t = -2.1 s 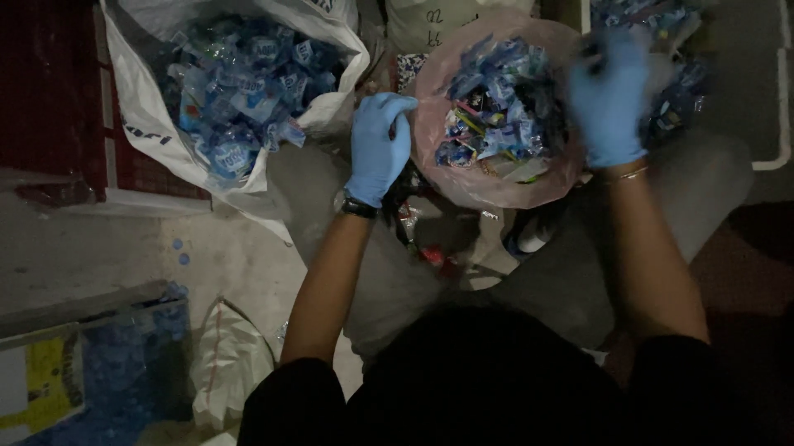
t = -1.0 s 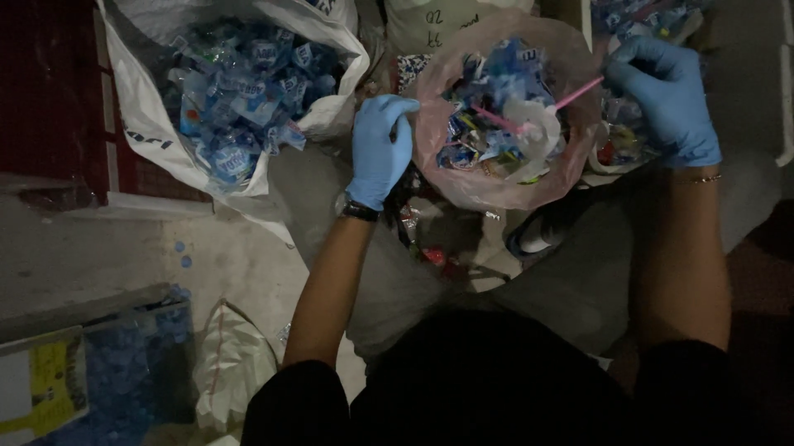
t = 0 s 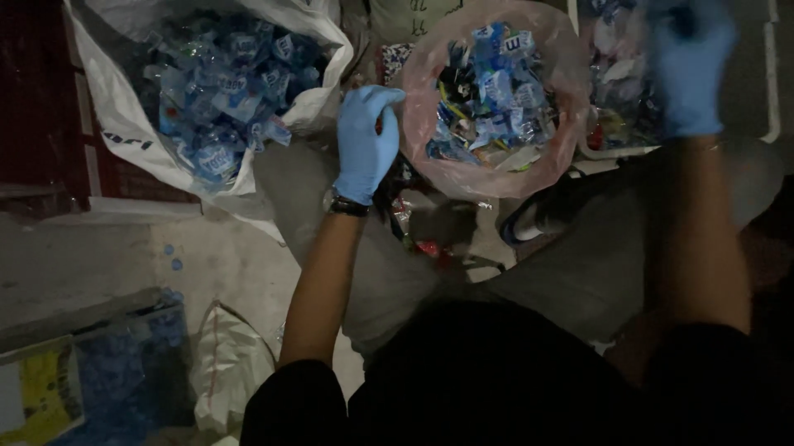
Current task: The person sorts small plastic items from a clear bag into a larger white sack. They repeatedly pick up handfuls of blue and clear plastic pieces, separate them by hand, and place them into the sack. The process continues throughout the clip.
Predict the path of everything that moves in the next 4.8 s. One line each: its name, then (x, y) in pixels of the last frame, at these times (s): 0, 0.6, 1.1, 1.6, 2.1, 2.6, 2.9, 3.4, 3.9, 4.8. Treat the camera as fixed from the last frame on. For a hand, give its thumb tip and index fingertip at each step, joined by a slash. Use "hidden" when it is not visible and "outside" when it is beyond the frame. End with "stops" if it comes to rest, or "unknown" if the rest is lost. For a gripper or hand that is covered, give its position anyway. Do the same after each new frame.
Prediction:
yellow plastic straw: (457, 114) hidden hidden hidden hidden hidden hidden (490, 76) (507, 84) (638, 61)
right hand: (668, 14)/(670, 5) (463, 117)/(459, 110) (461, 115)/(466, 111) outside (495, 92)/(480, 84) (469, 98)/(471, 98) (471, 103)/(471, 98) (490, 88)/(486, 82) (505, 110)/(499, 88) (507, 116)/(505, 91)

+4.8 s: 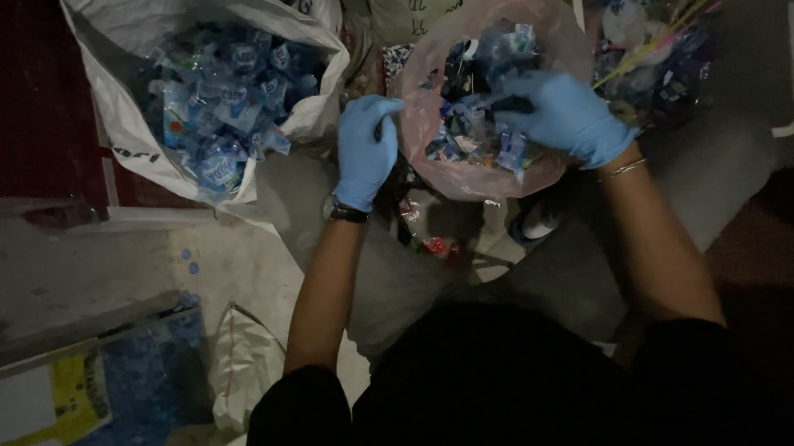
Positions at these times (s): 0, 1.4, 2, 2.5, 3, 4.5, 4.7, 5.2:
handful of blue plastic labels: (506, 134) (502, 118) (489, 93) (223, 42) (210, 73) hidden hidden hidden
bunch of blue and clear labels: hidden hidden hidden hidden hidden (471, 114) (476, 101) (489, 101)
left hand: (390, 121)/(400, 107) (384, 121)/(396, 104) (470, 106)/(464, 63) (225, 33)/outside (206, 72)/(190, 61) (369, 87)/(373, 56) (376, 99)/(380, 65) (445, 118)/(466, 87)
right hand: (506, 117)/(503, 92) (523, 118)/(510, 97) (506, 105)/(486, 76) (517, 86)/(507, 74) (516, 83)/(505, 77) (491, 131)/(493, 119) (495, 113)/(484, 98) (507, 108)/(485, 89)

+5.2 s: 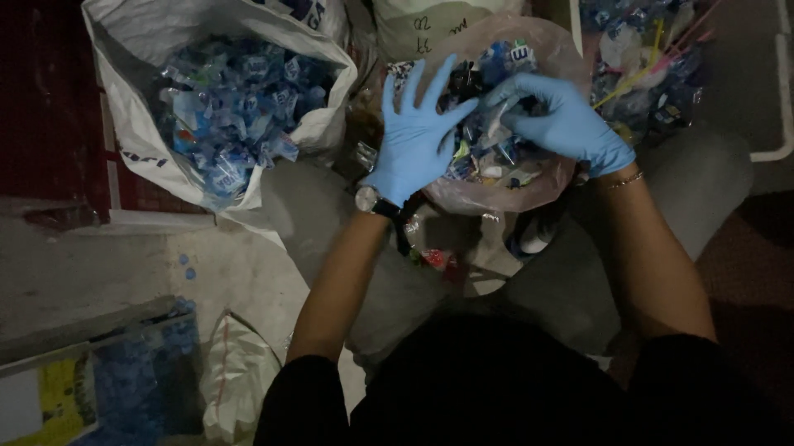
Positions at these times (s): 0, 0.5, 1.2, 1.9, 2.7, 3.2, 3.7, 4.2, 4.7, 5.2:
black milk label: (465, 82) (465, 82) (465, 82) (482, 81) (527, 78) (526, 18) (474, 53) (534, 101) (349, 38) (306, 62)
bunch of blue and clear labels: (494, 114) (529, 88) (288, 40) hidden hidden hidden hidden hidden hidden hidden
left hand: (450, 129)/(472, 100) (446, 122)/(449, 97) (299, 35)/(294, 17) (403, 122)/(408, 88) (480, 142)/(474, 94) (470, 81)/(465, 32) (462, 56)/outside (504, 131)/(550, 88) (309, 29)/outside (244, 138)/(236, 137)
right hand: (511, 122)/(490, 103) (559, 88)/(555, 73) (512, 94)/(507, 83) (495, 72)/(494, 52) (586, 45)/(579, 43) (575, 33)/(569, 17) (498, 101)/(484, 74) (537, 65)/(524, 43) (532, 74)/(509, 50) (526, 67)/(511, 63)

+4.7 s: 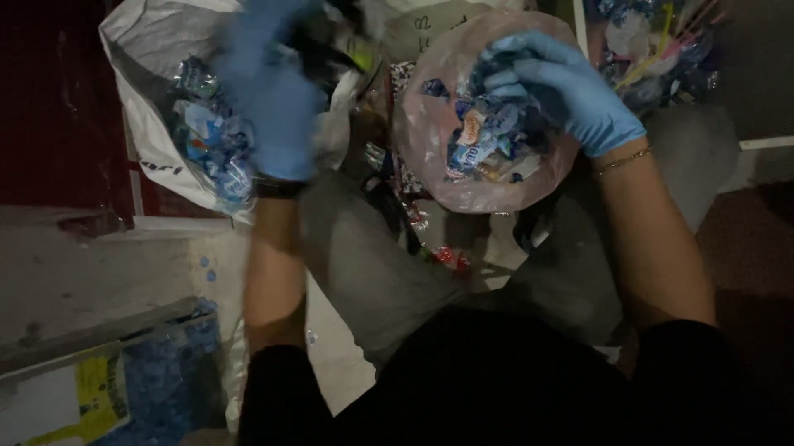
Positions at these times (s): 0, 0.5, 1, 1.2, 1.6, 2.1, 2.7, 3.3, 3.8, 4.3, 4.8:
black milk label: (330, 40) (287, 65) (245, 90) (228, 99) stops
orange and white wrapper: (471, 126) (471, 126) (471, 126) (471, 126) (451, 128) (426, 93) hidden hidden hidden hidden hidden
left hand: (300, 35)/outside (254, 143)/(247, 143) (250, 106)/(231, 71) (329, 102)/(324, 67) (406, 113)/(410, 79) (428, 87)/(432, 57) (258, 116)/(249, 121) (422, 140)/(424, 105) (426, 143)/(431, 118) (439, 140)/(443, 118) (428, 142)/(440, 125)
right hand: (520, 69)/(497, 46) (517, 62)/(502, 60) (473, 127)/(483, 105) (481, 109)/(482, 97) (476, 121)/(464, 104) (490, 92)/(480, 83) (492, 129)/(480, 86) (515, 106)/(509, 90) (460, 119)/(463, 97) (454, 134)/(467, 111) (447, 156)/(459, 133)

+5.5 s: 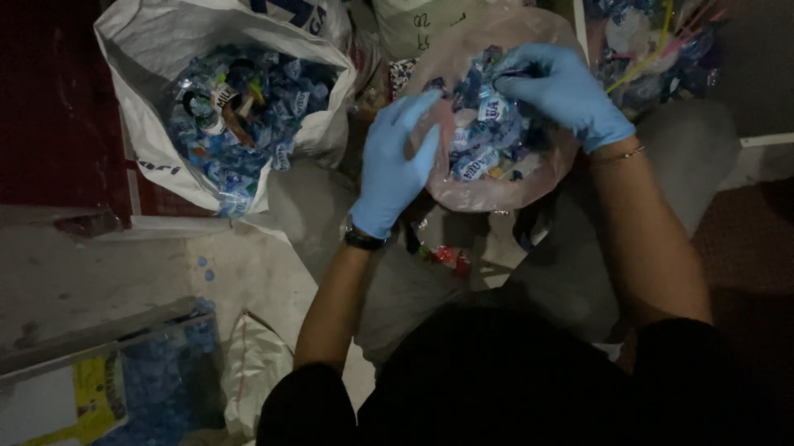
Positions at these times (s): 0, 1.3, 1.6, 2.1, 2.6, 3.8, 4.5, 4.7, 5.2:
bundle of crumpled blue labels: (494, 99) (512, 78) (515, 75) (503, 74) (507, 73) (466, 93) (351, 65) (260, 69) (273, 79)
left hand: (437, 134)/(433, 95) (411, 106)/(416, 78) (405, 104)/(411, 76) (407, 103)/(415, 80) (419, 107)/(428, 77) (470, 112)/(455, 66) (353, 73)/(350, 53) (264, 82)/(269, 69) (291, 83)/(278, 87)
right hand: (504, 86)/(496, 66) (532, 49)/(531, 40) (538, 39)/(546, 28) (510, 90)/(508, 63) (541, 58)/(526, 52) (481, 102)/(470, 85) (474, 92)/(451, 84) (524, 40)/(465, 72) (518, 68)/(506, 58)

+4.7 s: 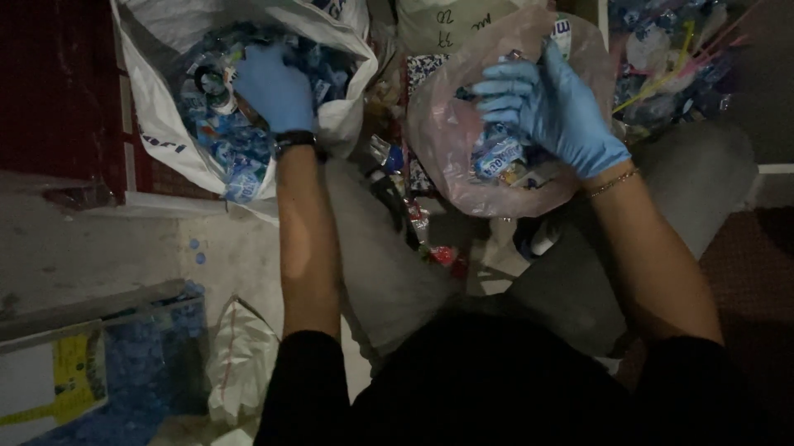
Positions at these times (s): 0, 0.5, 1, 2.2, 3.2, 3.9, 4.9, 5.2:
bundle of crumpled blue labels: (275, 56) (289, 67) hidden hidden hidden hidden hidden hidden
small green and dark wrapper: hidden hidden (519, 122) (485, 96) (495, 89) (281, 25) (258, 46) (258, 46)
left hand: (279, 69)/(285, 56) (307, 72)/(293, 76) (405, 91)/(415, 66) (477, 114)/(486, 102) (479, 103)/(490, 89) (315, 34)/(320, 14) (505, 99)/(511, 78) (503, 103)/(500, 96)
right hand: (553, 43)/(491, 72) (542, 71)/(529, 61) (535, 131)/(512, 110) (492, 113)/(487, 95) (496, 112)/(491, 85) (542, 66)/(542, 51) (544, 82)/(536, 71) (544, 80)/(535, 68)

